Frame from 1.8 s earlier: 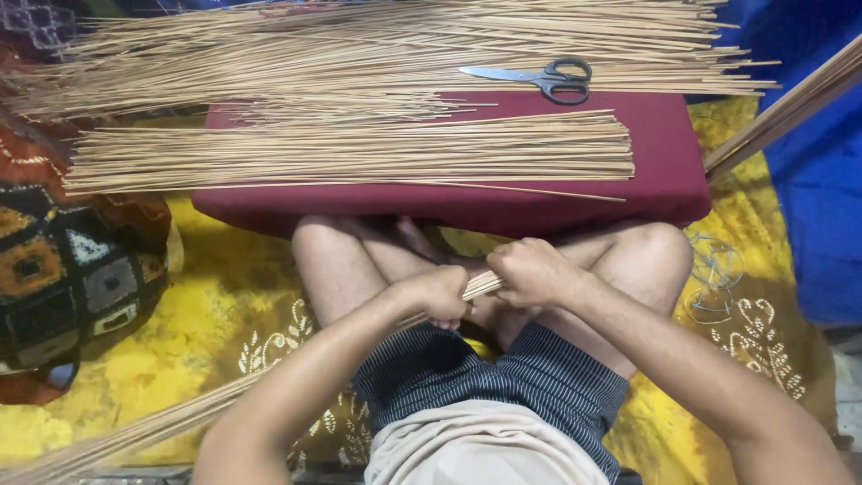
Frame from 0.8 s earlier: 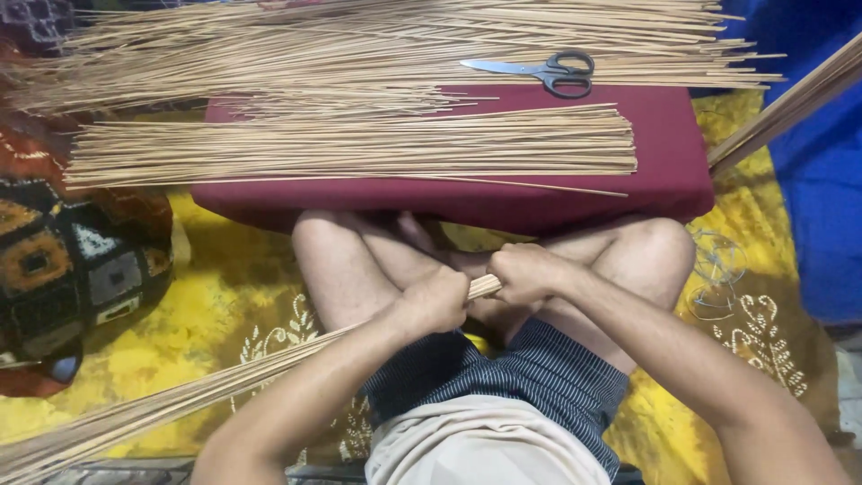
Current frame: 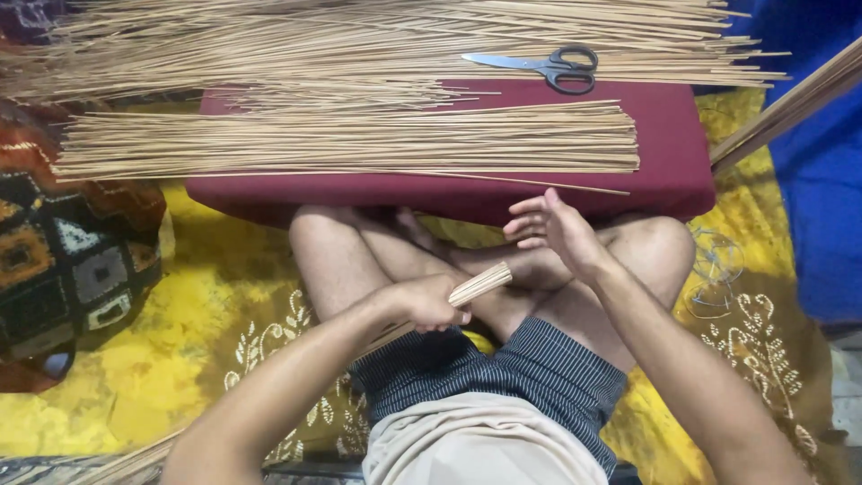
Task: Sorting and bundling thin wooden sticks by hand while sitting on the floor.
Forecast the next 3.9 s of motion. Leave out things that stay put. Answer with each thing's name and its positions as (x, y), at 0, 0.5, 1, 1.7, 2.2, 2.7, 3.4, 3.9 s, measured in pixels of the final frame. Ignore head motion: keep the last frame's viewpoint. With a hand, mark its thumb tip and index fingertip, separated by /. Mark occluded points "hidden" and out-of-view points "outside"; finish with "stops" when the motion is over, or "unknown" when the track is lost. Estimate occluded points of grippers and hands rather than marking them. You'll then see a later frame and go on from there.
bundle of thin wooden sticks: (290, 384) (251, 389) (256, 400) (279, 394) (282, 396) (309, 394) (344, 373) (344, 377)
single thin wooden stick: (377, 171) (377, 171) (377, 171) (334, 229) (353, 363) (348, 366) (362, 390) (358, 411)
left hand: (466, 321)/(458, 318) (470, 327)/(464, 319) (428, 298)/(427, 289) (449, 324)/(431, 334) (431, 296)/(427, 299) (444, 309)/(441, 309) (464, 286)/(448, 284) (471, 293)/(448, 294)
right hand: (553, 188)/(513, 208) (485, 232)/(462, 260) (548, 189)/(543, 182) (530, 217)/(526, 217) (475, 297)/(470, 296) (513, 262)/(507, 251) (479, 257)/(488, 245) (479, 255)/(490, 246)

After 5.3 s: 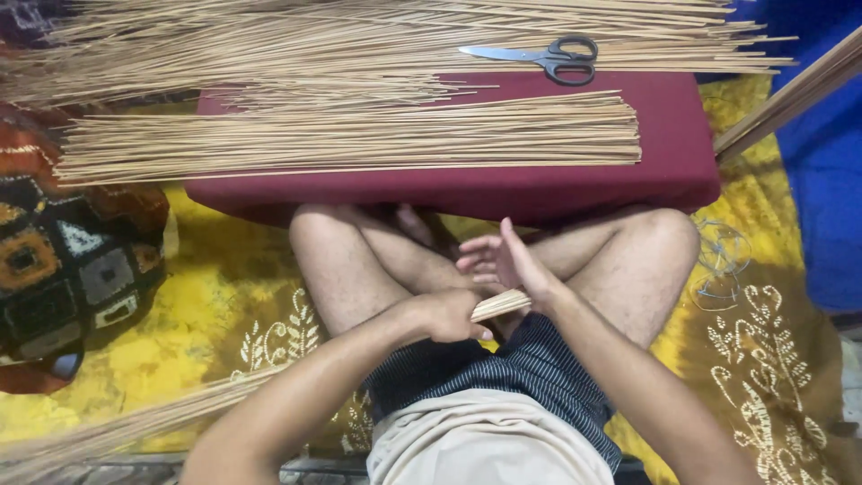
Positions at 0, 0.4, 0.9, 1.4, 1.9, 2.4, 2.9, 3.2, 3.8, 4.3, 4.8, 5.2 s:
bundle of thin wooden sticks: (249, 384) (249, 376) (251, 376) (253, 373) (252, 394) (248, 379) (245, 358) (245, 368) (246, 366) (249, 385) (239, 355) (230, 370)
left hand: (499, 341)/(480, 325) (477, 332)/(467, 313) (479, 333)/(469, 310) (470, 310)/(459, 284) (482, 308)/(470, 312) (472, 307)/(455, 289) (457, 301)/(443, 310) (472, 307)/(457, 298) (459, 306)/(457, 302) (473, 318)/(466, 316) (453, 289)/(456, 286) (472, 304)/(460, 304)
right hand: (514, 216)/(462, 247) (533, 202)/(474, 229) (519, 205)/(459, 237) (492, 296)/(498, 282) (488, 253)/(484, 243) (502, 279)/(509, 266) (498, 290)/(501, 274) (497, 282)/(509, 274) (502, 296)/(512, 283) (483, 256)/(503, 255) (493, 287)/(507, 276) (482, 247)/(500, 250)

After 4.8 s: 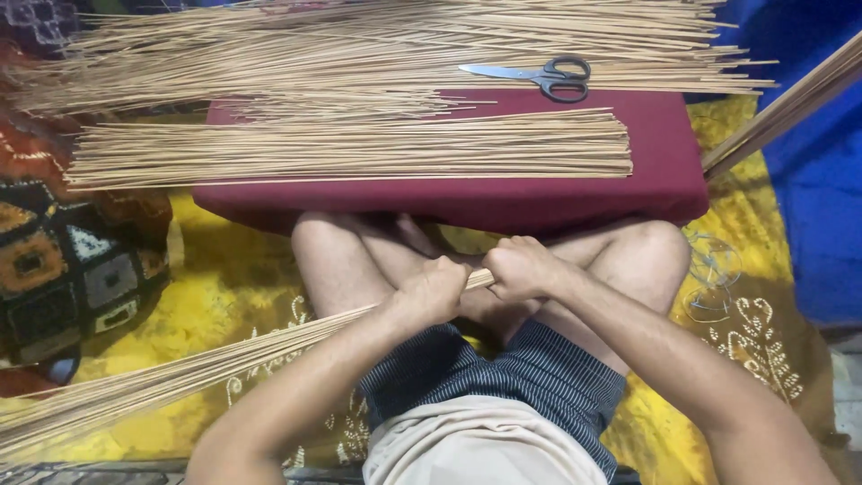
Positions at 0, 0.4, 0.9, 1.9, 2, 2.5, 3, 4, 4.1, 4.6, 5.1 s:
bundle of thin wooden sticks: (242, 354) (234, 369) (245, 374) (241, 391) (247, 387) (248, 387) (262, 406) (227, 386) (218, 387) (300, 400) (312, 392)
single thin wooden stick: hidden hidden hidden hidden hidden hidden hidden (279, 220) (326, 266) (328, 405) (332, 367)
left hand: (455, 291)/(457, 289) (473, 306)/(461, 306) (479, 312)/(457, 292) (454, 324)/(446, 330) (472, 324)/(463, 322) (445, 307)/(445, 309) (423, 300)/(422, 290) (452, 316)/(444, 311) (453, 304)/(445, 297) (447, 312)/(439, 315) (444, 309)/(438, 308)
right hand: (494, 289)/(506, 279) (483, 250)/(501, 253) (488, 291)/(506, 275) (549, 203)/(496, 225) (512, 218)/(462, 253) (501, 224)/(492, 230) (558, 167)/(557, 156) (522, 213)/(516, 209) (510, 242)/(509, 237) (473, 312)/(469, 309) (514, 271)/(507, 260)

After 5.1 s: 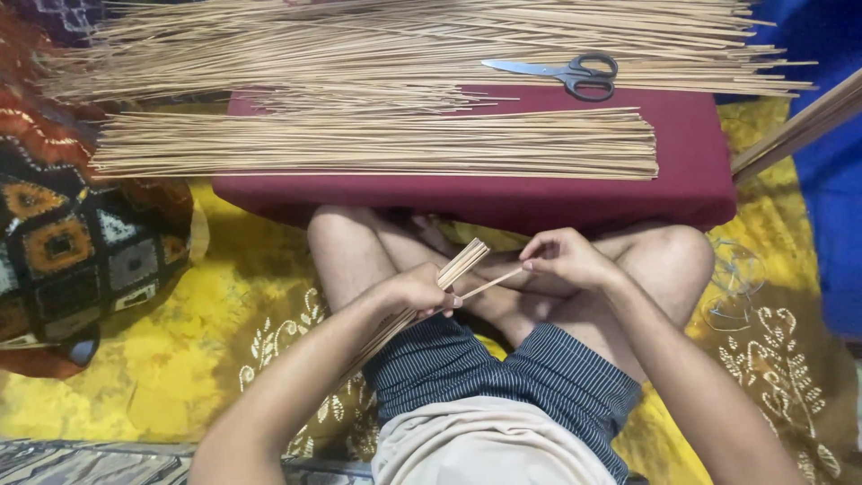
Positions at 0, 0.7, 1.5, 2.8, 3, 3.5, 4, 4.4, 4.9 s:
bundle of thin wooden sticks: (323, 381) (312, 371) (347, 372) (257, 372) (248, 345) (259, 340) (255, 324) (258, 348) (254, 319)
single thin wooden stick: (343, 357) (372, 407) (360, 402) hidden hidden hidden hidden hidden hidden
left hand: (456, 304)/(450, 303) (469, 278)/(452, 287) (489, 298)/(463, 295) (503, 328)/(472, 326) (483, 334)/(464, 315) (491, 302)/(475, 274) (466, 294)/(466, 288) (493, 302)/(473, 286) (459, 297)/(466, 292)
right hand: (528, 268)/(521, 257) (513, 244)/(518, 235) (502, 253)/(508, 246) (528, 218)/(473, 257) (501, 331)/(492, 289) (513, 267)/(516, 262) (512, 293)/(519, 280) (507, 273)/(522, 264) (507, 307)/(521, 294)

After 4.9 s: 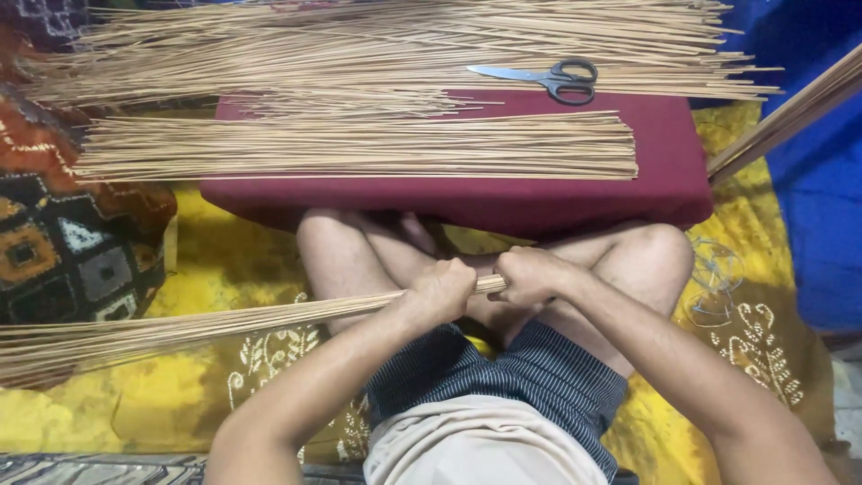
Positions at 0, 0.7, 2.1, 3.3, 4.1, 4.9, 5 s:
bundle of thin wooden sticks: (249, 321) (251, 340) (249, 351) (254, 375) (243, 361) (247, 354) (248, 349)
left hand: (454, 297)/(460, 292) (469, 302)/(459, 299) (446, 317)/(447, 309) (431, 300)/(423, 296) (445, 290)/(436, 286) (435, 289)/(422, 287) (443, 282)/(430, 284)
right hand: (500, 306)/(514, 293) (499, 301)/(501, 284) (485, 236)/(472, 261) (543, 149)/(544, 148) (493, 294)/(490, 291) (535, 267)/(528, 254) (535, 252)/(537, 234)

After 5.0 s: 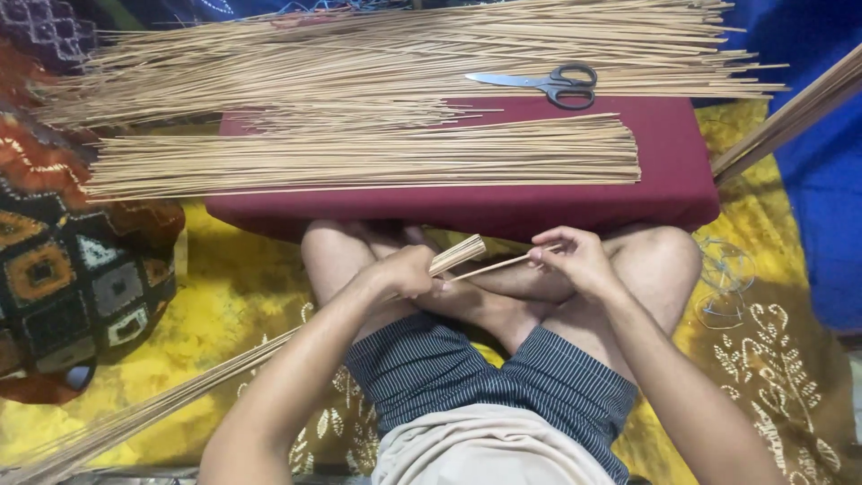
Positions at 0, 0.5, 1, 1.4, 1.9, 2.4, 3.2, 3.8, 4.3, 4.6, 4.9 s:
bundle of thin wooden sticks: (249, 361) (267, 350) (276, 342) (276, 346) (265, 328) (258, 326) (271, 336) (277, 351) (279, 367) (278, 362) (289, 350)
left hand: (442, 289)/(430, 291) (490, 284)/(467, 268) (491, 285)/(468, 269) (491, 285)/(470, 272) (486, 314)/(464, 297) (481, 313)/(468, 302) (476, 304)/(474, 300) (487, 309)/(472, 313) (481, 312)/(472, 321) (476, 314)/(469, 322) (475, 312)/(474, 309)
right hand: (534, 256)/(535, 238) (513, 254)/(535, 231) (506, 255)/(531, 228) (507, 255)/(527, 233) (592, 203)/(527, 209) (502, 316)/(513, 302) (524, 308)/(529, 299) (514, 286)/(526, 267) (519, 265)/(522, 265) (516, 291)/(513, 260) (546, 213)/(494, 237)

